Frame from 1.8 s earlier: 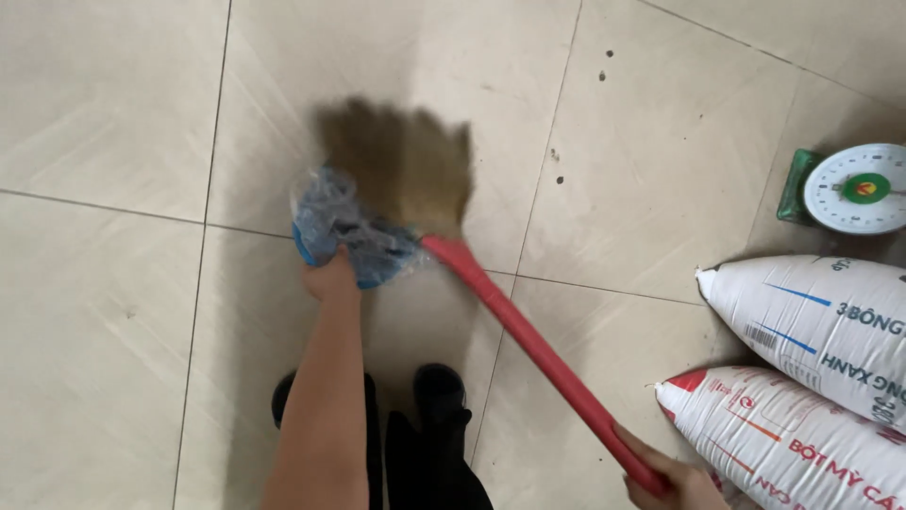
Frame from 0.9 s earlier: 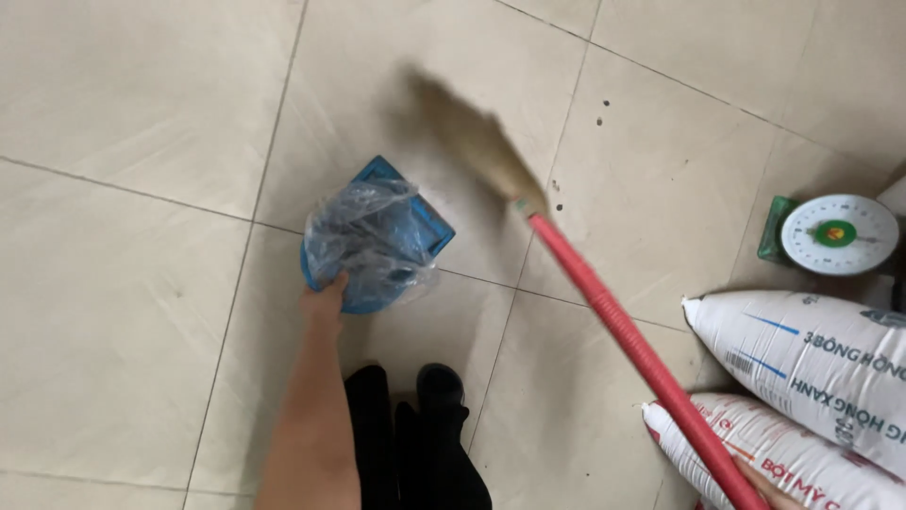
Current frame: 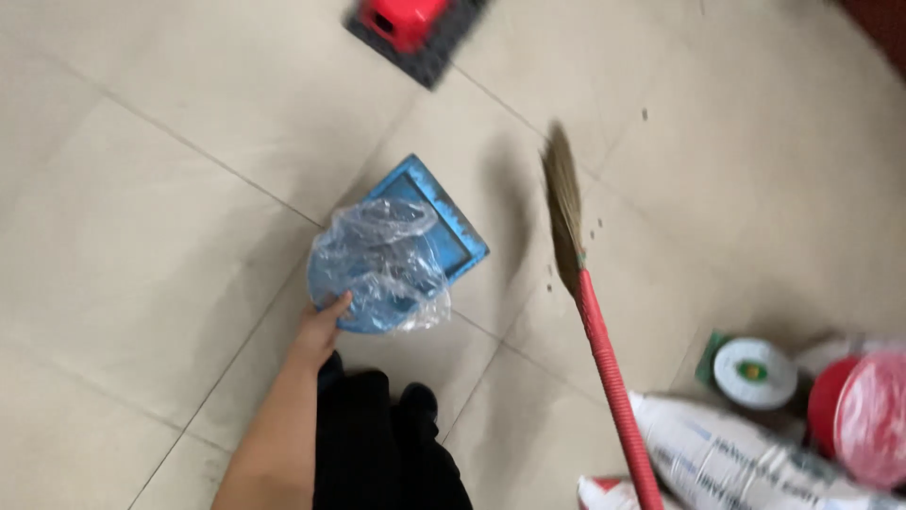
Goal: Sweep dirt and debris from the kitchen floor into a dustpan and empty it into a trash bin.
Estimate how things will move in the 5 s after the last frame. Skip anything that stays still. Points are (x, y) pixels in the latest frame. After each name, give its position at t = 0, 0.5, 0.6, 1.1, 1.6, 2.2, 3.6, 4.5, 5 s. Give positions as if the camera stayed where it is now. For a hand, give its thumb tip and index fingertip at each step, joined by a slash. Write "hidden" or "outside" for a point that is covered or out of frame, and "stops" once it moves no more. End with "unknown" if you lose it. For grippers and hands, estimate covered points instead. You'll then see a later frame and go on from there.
straw broom with red handle: (490, 418) (353, 450) (295, 463) outside outside hidden hidden hidden outside
blue plastic dustpan: (399, 249) outside outside outside outside outside outside outside outside
crumpled clear plastic bag: (379, 264) outside outside outside outside outside outside outside outside
left hand: (348, 296)/(343, 288) outside outside outside outside outside outside outside outside

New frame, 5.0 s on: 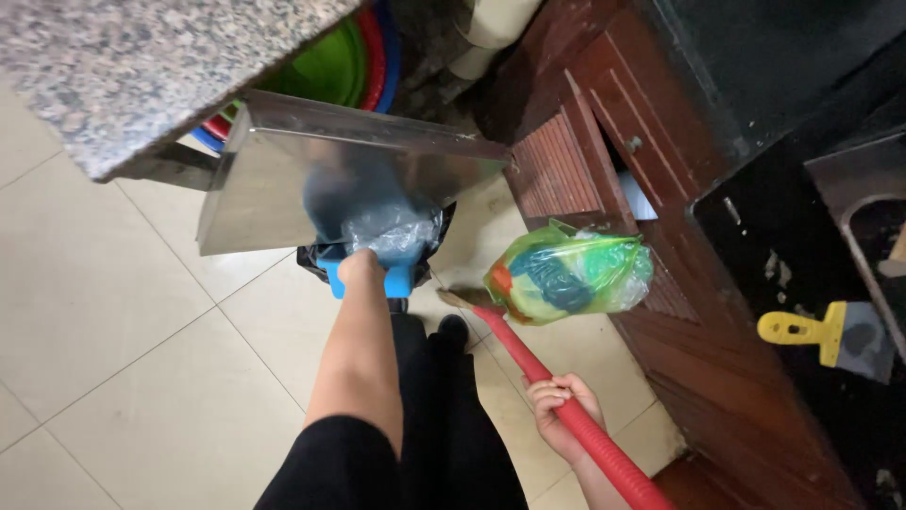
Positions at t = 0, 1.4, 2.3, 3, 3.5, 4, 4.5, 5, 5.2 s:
straw broom with red handle: (521, 354) (61, 385) outside outside outside outside outside stops
blue plastic dustpan: (385, 272) outside outside outside hidden outside outside outside outside
left hand: (364, 246)/(361, 247) outside outside outside unknown
right hand: (559, 380)/(525, 374) outside outside outside unknown

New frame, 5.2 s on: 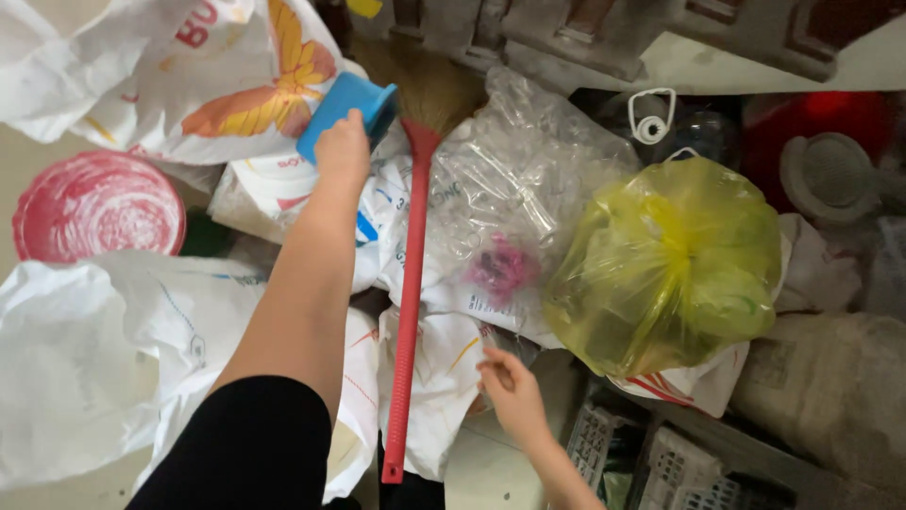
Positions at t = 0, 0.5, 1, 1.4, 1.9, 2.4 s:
blue plastic dustpan: (348, 113) (397, 175) (397, 194) (397, 194) hidden hidden
left hand: (365, 139)/(356, 127) (415, 204)/(415, 196) (382, 268)/(385, 256) outside outside outside
right hand: (486, 373)/(485, 355) (503, 379)/(502, 363) (462, 352)/(460, 332) outside outside outside

